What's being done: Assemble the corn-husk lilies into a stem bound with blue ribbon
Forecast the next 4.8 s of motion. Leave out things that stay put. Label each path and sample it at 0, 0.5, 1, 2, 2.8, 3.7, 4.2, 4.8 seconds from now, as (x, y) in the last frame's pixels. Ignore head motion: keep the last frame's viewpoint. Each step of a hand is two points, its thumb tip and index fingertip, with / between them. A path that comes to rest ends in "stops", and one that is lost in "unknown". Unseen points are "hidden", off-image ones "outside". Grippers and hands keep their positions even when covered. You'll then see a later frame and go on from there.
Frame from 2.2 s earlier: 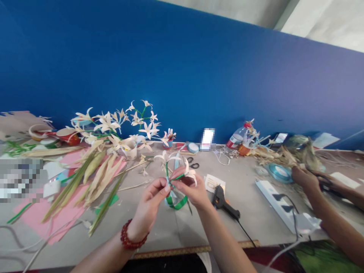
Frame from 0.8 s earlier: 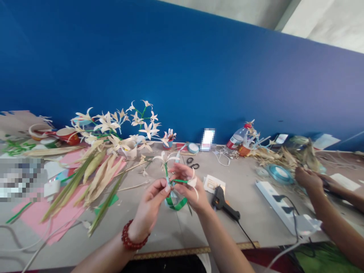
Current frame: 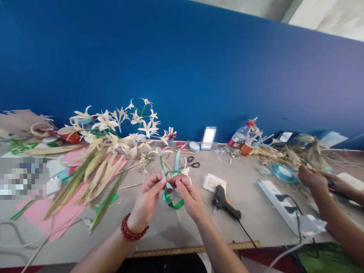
corn-husk lily sprig on wire stem: (166, 174) (165, 174) (162, 174) (161, 174) (163, 177) (158, 178) (152, 183) (117, 189)
light blue ribbon: (169, 187) (169, 187) (163, 199) (172, 190) (173, 192) (169, 205) (165, 206) (163, 185)
green ribbon strip: (175, 202) (175, 202) (175, 202) (175, 202) (175, 202) (175, 202) (177, 198) (182, 179)
left hand: (165, 179)/(165, 181) (164, 180)/(164, 181) (162, 181)/(160, 179) (160, 180)/(159, 181) (163, 184)/(160, 185) (158, 185)/(156, 185) (152, 189)/(153, 188) (120, 192)/(122, 185)
right hand: (177, 182)/(171, 185) (173, 187)/(175, 188) (167, 224)/(158, 216) (187, 199)/(184, 192) (192, 199)/(189, 197) (183, 218)/(178, 212) (189, 193)/(181, 182) (194, 173)/(194, 178)

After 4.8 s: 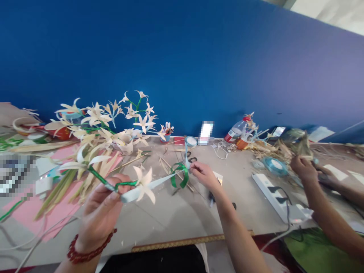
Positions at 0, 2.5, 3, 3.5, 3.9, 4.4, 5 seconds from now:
corn-husk lily sprig on wire stem: (113, 187) (145, 177) (162, 170) (167, 170) (167, 168) (166, 170) (164, 172)
single corn-husk lily with green stalk: hidden hidden (221, 191) (179, 176) (174, 176) (176, 170) (184, 177)
light blue ribbon: (161, 181) (156, 193) (167, 191) (167, 196) (168, 197) (169, 197) (168, 194)
green ribbon strip: (180, 174) (179, 151) stops
left hand: (116, 191)/(117, 183) (145, 186)/(145, 185) (163, 176)/(162, 178) (167, 177)/(167, 178) (170, 179)/(170, 181) (169, 180)/(166, 183) (166, 180)/(164, 182)
right hand: (192, 168)/(192, 173) (152, 160)/(151, 159) (208, 193)/(205, 193) (176, 183)/(177, 189) (175, 183)/(172, 187) (175, 180)/(174, 186) (180, 186)/(175, 187)

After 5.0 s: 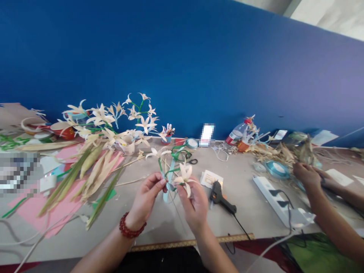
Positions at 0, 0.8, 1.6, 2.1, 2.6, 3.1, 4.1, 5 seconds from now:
corn-husk lily sprig on wire stem: (164, 172) (164, 176) (170, 178) (167, 175) (167, 176) (167, 175) (180, 172) (176, 175)
single corn-husk lily with green stalk: (183, 177) (191, 189) (189, 184) (185, 170) hidden hidden (164, 169) (166, 168)
light blue ribbon: (167, 194) (170, 195) (172, 199) (170, 193) (173, 188) (172, 178) (176, 193) (177, 198)
left hand: (165, 180)/(164, 182) (164, 183)/(163, 183) (171, 188)/(170, 189) (166, 181)/(165, 182) (167, 182)/(165, 183) (166, 184)/(164, 185) (171, 186)/(168, 176) (173, 185)/(170, 185)
right hand: (180, 186)/(175, 187) (186, 195)/(184, 193) (172, 179)/(176, 183) (172, 185)/(174, 181) (168, 187)/(172, 188) (171, 186)/(170, 190) (182, 187)/(182, 191) (179, 189)/(178, 194)

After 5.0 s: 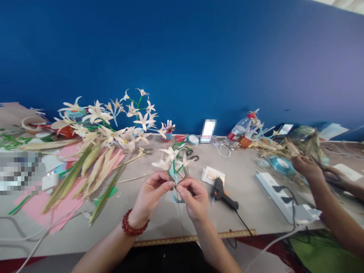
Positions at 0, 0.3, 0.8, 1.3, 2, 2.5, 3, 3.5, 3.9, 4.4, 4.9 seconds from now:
single corn-husk lily with green stalk: (166, 166) (162, 170) (160, 171) (159, 168) (158, 168) stops
light blue ribbon: (177, 196) (178, 194) (179, 187) stops
left hand: (173, 183)/(170, 183) (172, 184)/(168, 181) (172, 184)/(167, 182) (172, 183)/(168, 178) stops

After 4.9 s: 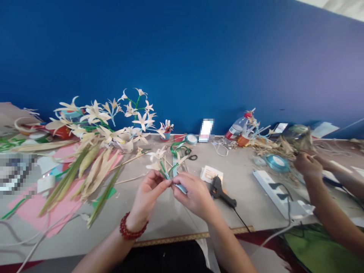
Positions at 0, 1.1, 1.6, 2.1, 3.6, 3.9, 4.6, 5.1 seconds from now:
black hot glue gun: (220, 192) (220, 192) (220, 192) (220, 192) (222, 189) (239, 185) (189, 210) (182, 211)
left hand: (169, 180)/(165, 178) (168, 182)/(169, 184) (170, 183)/(169, 184) (170, 182)/(168, 185) (172, 179)/(170, 182) stops
right hand: (175, 186)/(173, 188) (175, 188)/(173, 189) (177, 189)/(174, 189) (175, 187)/(173, 187) (227, 197)/(224, 187) (243, 187)/(233, 182) (193, 220)/(188, 208) (186, 219)/(183, 209)

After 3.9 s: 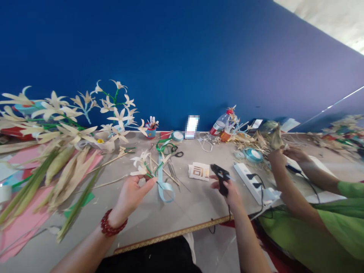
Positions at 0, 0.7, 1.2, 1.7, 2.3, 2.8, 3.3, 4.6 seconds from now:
black hot glue gun: (221, 178) (172, 209) (166, 211) (167, 209) (170, 207) (170, 207) (171, 207) (203, 197)
right hand: (224, 180)/(215, 176) (176, 218)/(171, 207) (170, 218)/(166, 208) (168, 218)/(166, 207) (168, 215)/(169, 204) (166, 212)/(168, 205) (166, 212)/(168, 205) (192, 200)/(198, 195)

